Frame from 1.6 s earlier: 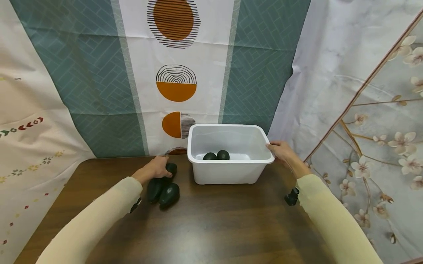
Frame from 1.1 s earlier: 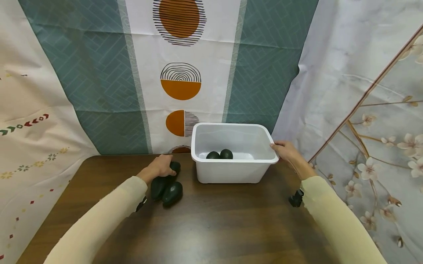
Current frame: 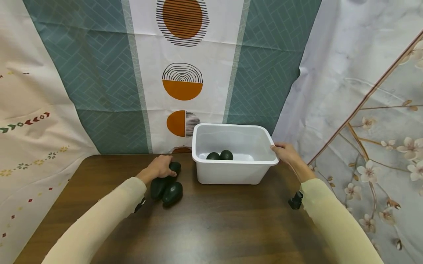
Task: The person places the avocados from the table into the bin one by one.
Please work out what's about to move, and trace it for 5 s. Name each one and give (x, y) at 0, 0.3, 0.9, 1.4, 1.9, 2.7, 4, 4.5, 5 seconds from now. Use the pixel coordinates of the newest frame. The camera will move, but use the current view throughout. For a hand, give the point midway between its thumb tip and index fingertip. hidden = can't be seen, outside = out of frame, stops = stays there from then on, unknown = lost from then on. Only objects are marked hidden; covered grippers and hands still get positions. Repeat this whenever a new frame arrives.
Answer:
dark green avocado: (174, 169) (173, 169) (174, 169) (179, 163) (181, 163) (178, 158) (176, 147) (175, 144) (176, 142)
left hand: (172, 168) (171, 168) (173, 167) (178, 164) (180, 164) (177, 160) (175, 148) (174, 146) (175, 144)

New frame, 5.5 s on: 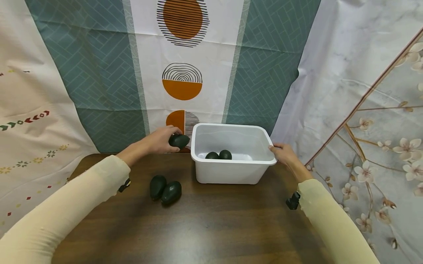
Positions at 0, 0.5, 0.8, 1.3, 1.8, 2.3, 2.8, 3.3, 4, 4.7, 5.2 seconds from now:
dark green avocado: (179, 141) (183, 138) (187, 136) (195, 137) (200, 137) (205, 138) (209, 137) (207, 131) (205, 125) (205, 155) (205, 155)
left hand: (178, 142) (182, 139) (187, 138) (195, 138) (200, 138) (205, 139) (207, 138) (205, 130) (201, 124) (198, 122) (197, 123)

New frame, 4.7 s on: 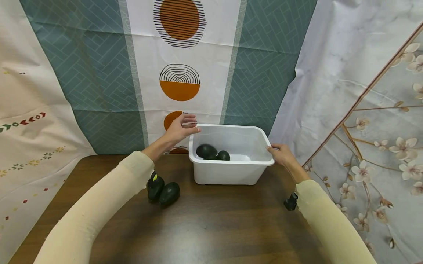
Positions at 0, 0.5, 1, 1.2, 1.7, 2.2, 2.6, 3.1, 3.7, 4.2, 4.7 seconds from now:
left hand: (196, 123) (195, 124) (192, 126) (190, 128) (186, 132) (182, 136) (177, 139) (170, 141) (166, 148) (163, 160) (160, 169)

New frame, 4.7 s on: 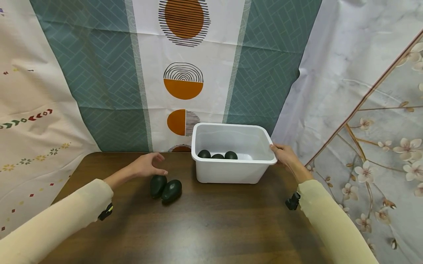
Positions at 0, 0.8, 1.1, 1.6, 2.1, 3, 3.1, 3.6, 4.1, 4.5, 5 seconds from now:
dark green avocado: (158, 186) (158, 186) (158, 186) (160, 184) (159, 183) (158, 182) (158, 182) (159, 183) (160, 181) (167, 170) (176, 165)
left hand: (163, 166) (159, 178) (158, 181) (161, 180) (161, 180) (159, 180) (159, 180) (159, 179) (160, 178) (169, 168) (178, 163)

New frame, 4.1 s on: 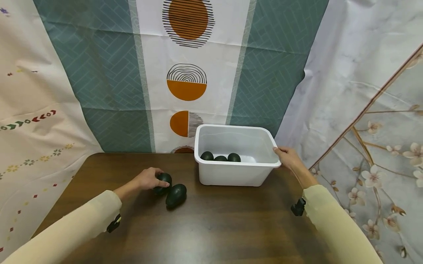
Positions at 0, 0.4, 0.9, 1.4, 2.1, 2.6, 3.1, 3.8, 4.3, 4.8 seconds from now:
dark green avocado: (163, 183) (170, 172) (179, 167) (181, 163) (182, 152) (181, 146) (181, 144) (190, 137) (194, 136) (199, 137)
left hand: (163, 180) (171, 169) (181, 165) (184, 161) (183, 149) (183, 144) (183, 141) (191, 137) (195, 135) (201, 136)

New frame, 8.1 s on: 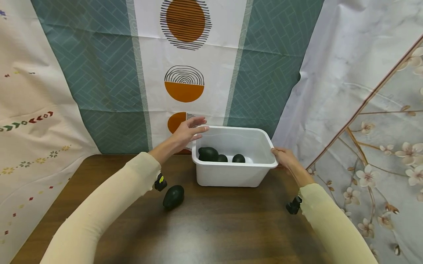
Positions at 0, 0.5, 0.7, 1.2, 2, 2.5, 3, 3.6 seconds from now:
left hand: (204, 123) (200, 127) (198, 130) (190, 135) (185, 146) (182, 153) (179, 160) (179, 169)

